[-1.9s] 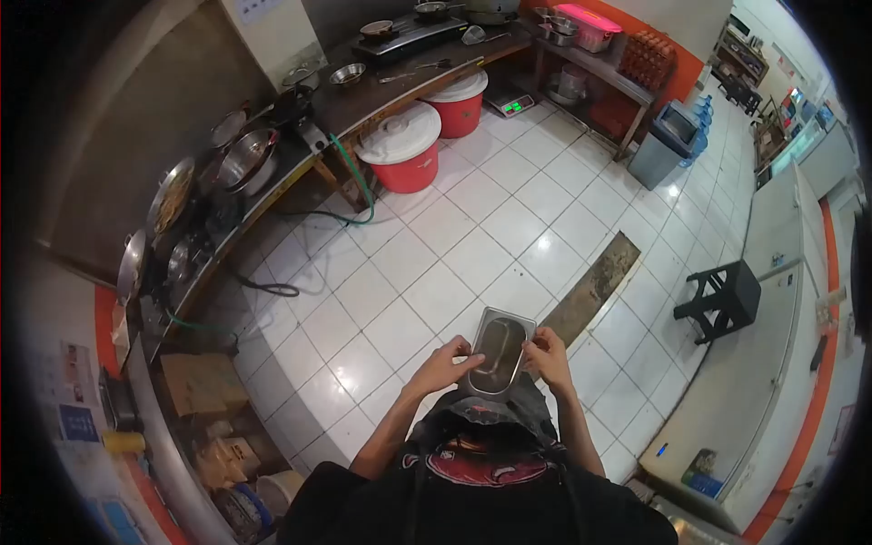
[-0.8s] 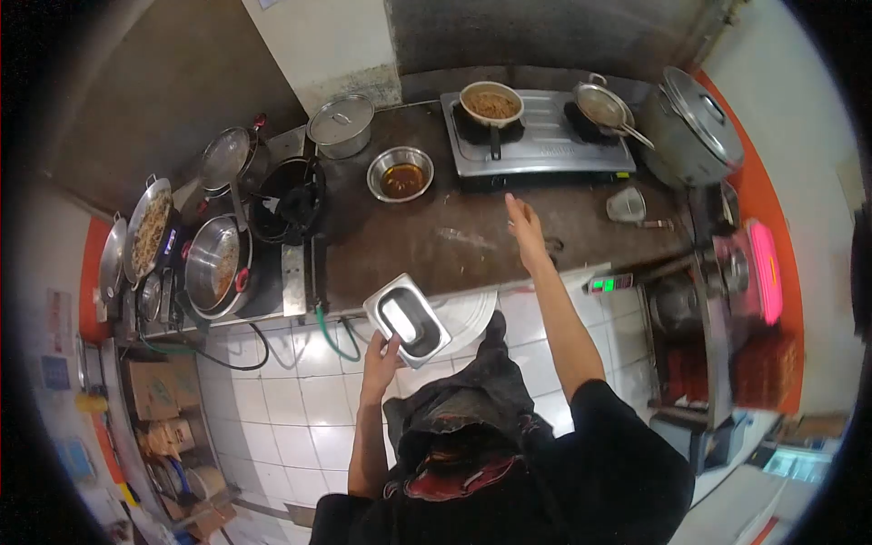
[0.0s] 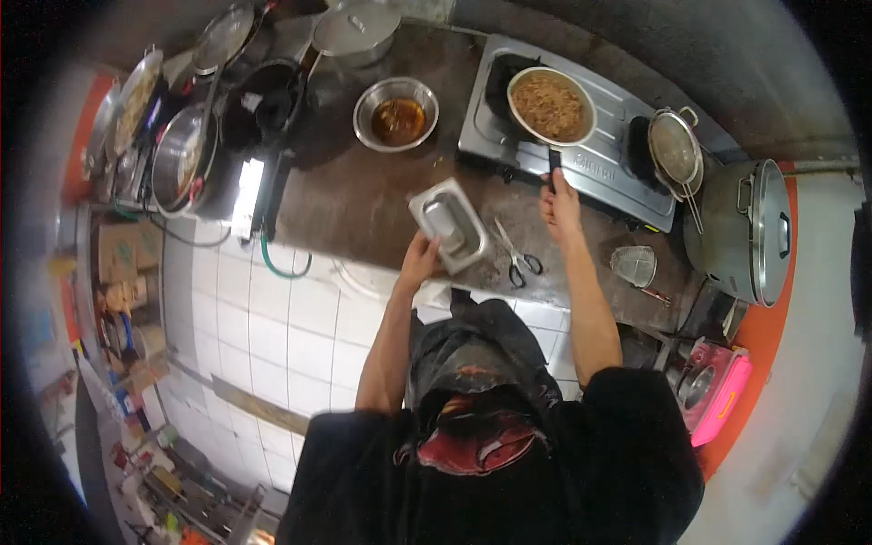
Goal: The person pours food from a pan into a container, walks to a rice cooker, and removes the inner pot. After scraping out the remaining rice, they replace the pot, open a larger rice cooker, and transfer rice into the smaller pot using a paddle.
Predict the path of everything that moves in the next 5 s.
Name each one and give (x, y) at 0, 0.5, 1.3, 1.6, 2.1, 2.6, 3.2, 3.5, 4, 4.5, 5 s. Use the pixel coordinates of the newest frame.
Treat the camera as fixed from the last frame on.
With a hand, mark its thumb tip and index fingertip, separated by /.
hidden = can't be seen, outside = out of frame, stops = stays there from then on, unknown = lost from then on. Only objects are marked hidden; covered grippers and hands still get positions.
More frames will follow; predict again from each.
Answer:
rectangular steel food container: (451, 225) (471, 203) (471, 206) (470, 205) (473, 204) (466, 208) (467, 208) (467, 208) (468, 207) (468, 207) (474, 222)
small frying pan with black handle: (552, 106) (541, 196) (522, 190) (518, 189) (511, 191) (485, 197) (481, 200) (504, 197) (552, 105) (541, 74) (541, 74)
left hand: (439, 240)/(439, 229) (461, 217)/(461, 214) (459, 219)/(457, 218) (461, 218)/(459, 217) (461, 217)/(460, 216) (456, 223)/(456, 220) (456, 223)/(457, 219) (455, 224)/(458, 222) (453, 224)/(453, 223) (451, 220)/(450, 219) (454, 228)/(455, 225)
right hand: (559, 171)/(544, 181) (555, 269)/(542, 281) (546, 263)/(546, 272) (544, 261)/(547, 268) (532, 268)/(542, 257) (517, 280)/(527, 254) (515, 284)/(523, 257) (527, 284)/(531, 264) (565, 177)/(545, 174) (585, 159)/(559, 160) (510, 239)/(507, 240)

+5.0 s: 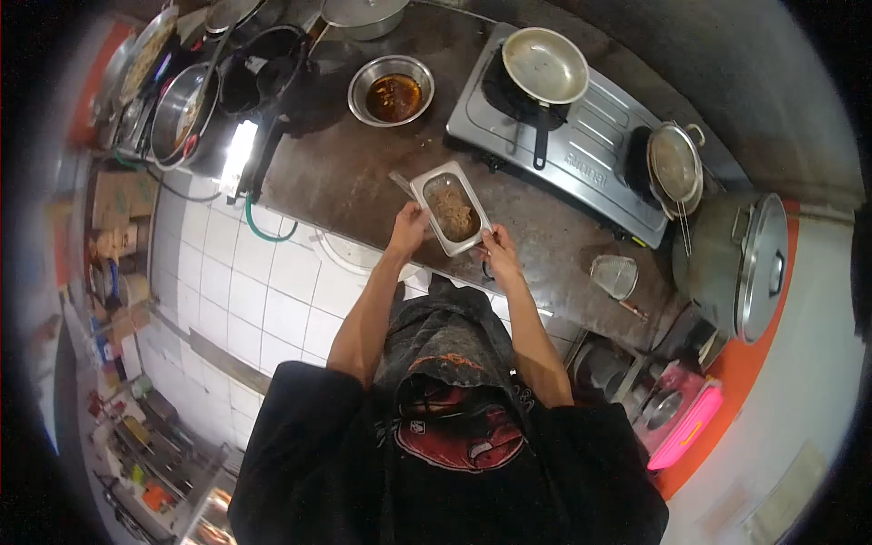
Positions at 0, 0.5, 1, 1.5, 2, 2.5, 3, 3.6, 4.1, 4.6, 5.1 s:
rectangular steel food container: (451, 207) (484, 380) (453, 511) outside outside outside outside (659, 537) (690, 514) (722, 483) (750, 452)
left hand: (429, 210)/(431, 208) (467, 366)/(472, 361) (461, 502)/(460, 498) outside/(479, 544) outside outside outside (660, 532)/(658, 531) (691, 508)/(689, 508) (722, 479)/(720, 478) (749, 448)/(747, 449)
right hand: (485, 230)/(482, 230) (481, 414)/(484, 407) (430, 515)/(432, 512) outside outside outside outside (653, 541)/(653, 539) (685, 518)/(683, 516) (718, 487)/(717, 486) (748, 456)/(746, 454)

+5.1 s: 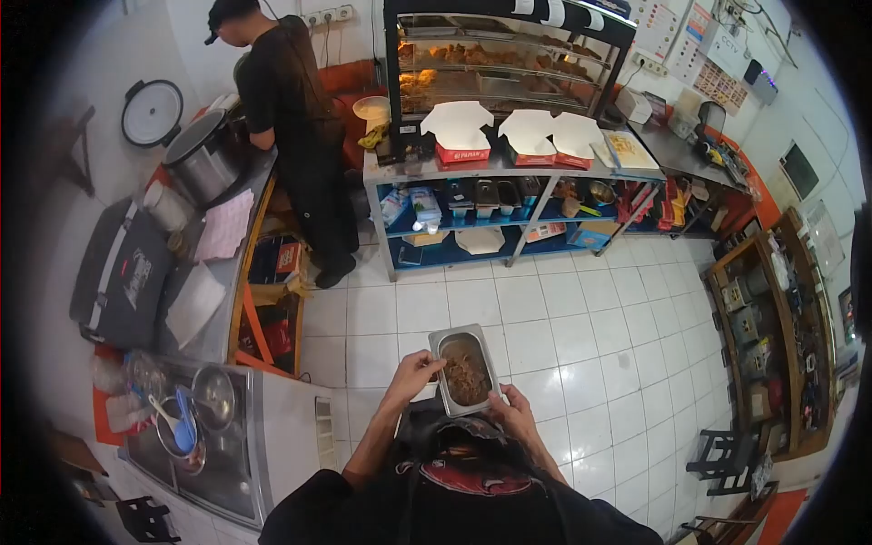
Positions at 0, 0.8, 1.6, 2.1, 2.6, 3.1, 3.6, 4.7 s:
rectangular steel food container: (465, 369) (488, 162) (484, 117) (461, 78) (458, 66) (463, 75) (458, 71) hidden
sliding glass warmer door: (452, 71) (452, 71) (489, 64) (532, 54) (532, 54) (532, 54) (532, 54) (454, 86)
left hand: (443, 359)/(435, 370) (466, 163)/(464, 177) (459, 79)/(451, 78) (420, 100)/(421, 101) (391, 133)/(389, 134) (388, 133)/(386, 134) (386, 133)/(384, 134) (433, 223)/(421, 230)
right hand: (492, 393)/(489, 393) (513, 181)/(509, 183) (508, 138)/(506, 141) (483, 97)/(483, 99) (474, 79)/(474, 81) (474, 83)/(477, 85) (505, 79)/(516, 79) (473, 81)/(482, 68)

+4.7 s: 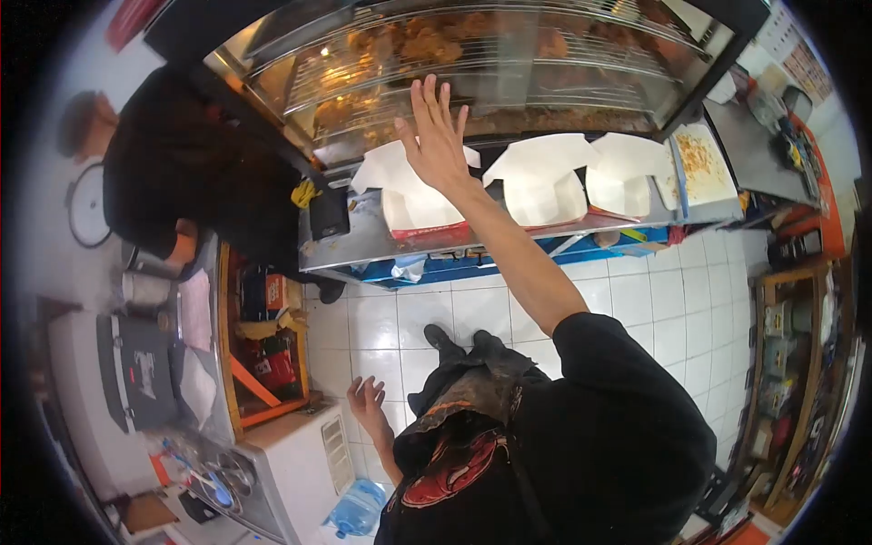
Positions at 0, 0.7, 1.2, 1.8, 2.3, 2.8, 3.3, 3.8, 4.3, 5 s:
sliding glass warmer door: (402, 89) (417, 53) (417, 53) (417, 53) (417, 53) (417, 53) hidden hidden hidden hidden
gray rice cooker inner pot: (130, 237) (130, 237) (130, 237) (130, 237) (130, 237) (130, 237) (136, 229) (142, 225) (119, 228) (83, 248)
left hand: (368, 383)/(360, 378) (370, 505)/(368, 501) outside/(294, 542) (302, 540)/(305, 534) (192, 415)/(195, 411) (110, 294)/(114, 290) (118, 254)/(121, 258) (123, 251)/(123, 255) (102, 248)/(106, 254) (72, 278)/(69, 276)
right hand: (401, 122)/(423, 81) (395, 386)/(385, 359) (446, 410)/(451, 407) (398, 444)/(400, 436) (266, 369)/(266, 360) (130, 250)/(132, 234) (153, 199)/(158, 186) (162, 192)/(168, 188) (129, 191)/(131, 188) (97, 204)/(100, 199)

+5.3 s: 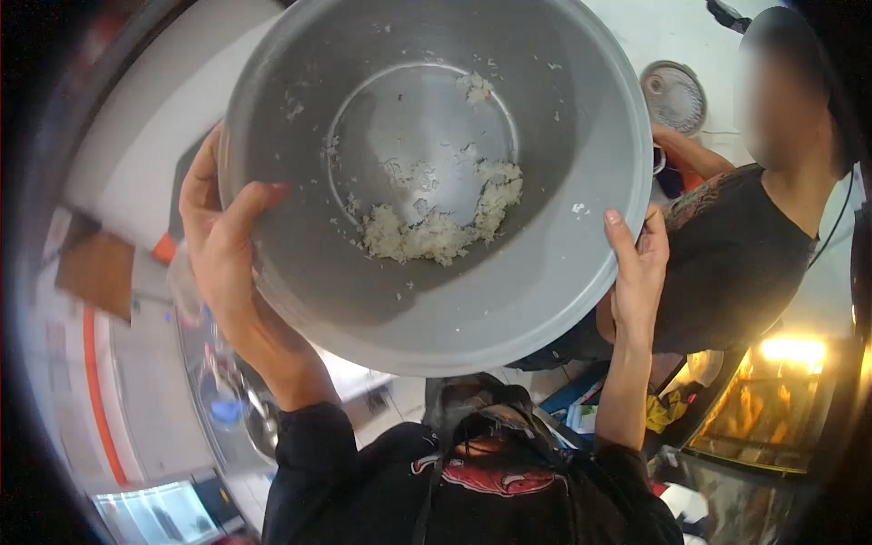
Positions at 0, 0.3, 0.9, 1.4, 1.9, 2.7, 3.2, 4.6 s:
gray rice cooker inner pot: (436, 170) (461, 89) (415, 35) (383, 95) (197, 140) (90, 230) (94, 199) (137, 125)
left hand: (269, 183)/(250, 122) (298, 79)/(289, 25) (306, 64)/(282, 65) (329, 155)/(283, 148) (152, 204)/(133, 192) (74, 272)/(73, 268) (78, 227)/(76, 221) (118, 141)/(120, 137)
right hand: (614, 214)/(620, 216) (622, 146)/(621, 156) (490, 5)/(490, 4) (353, 182)/(357, 181) (237, 242)/(244, 237) (138, 260)/(144, 261) (121, 164)/(119, 172) (211, 167)/(216, 173)

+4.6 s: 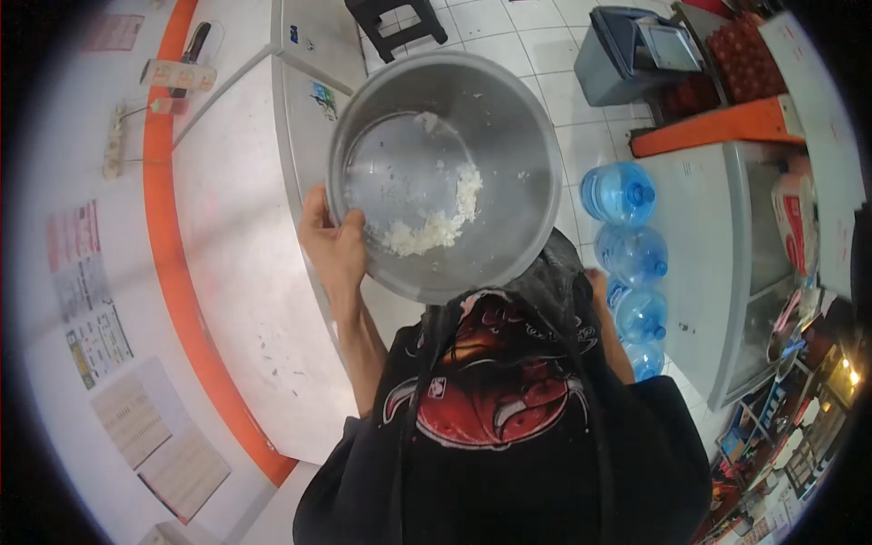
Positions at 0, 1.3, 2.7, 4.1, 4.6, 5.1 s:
gray rice cooker inner pot: (444, 177) outside hidden hidden hidden hidden
left hand: (351, 222)/(346, 195) outside unknown
right hand: (579, 268)/(578, 271) outside unknown

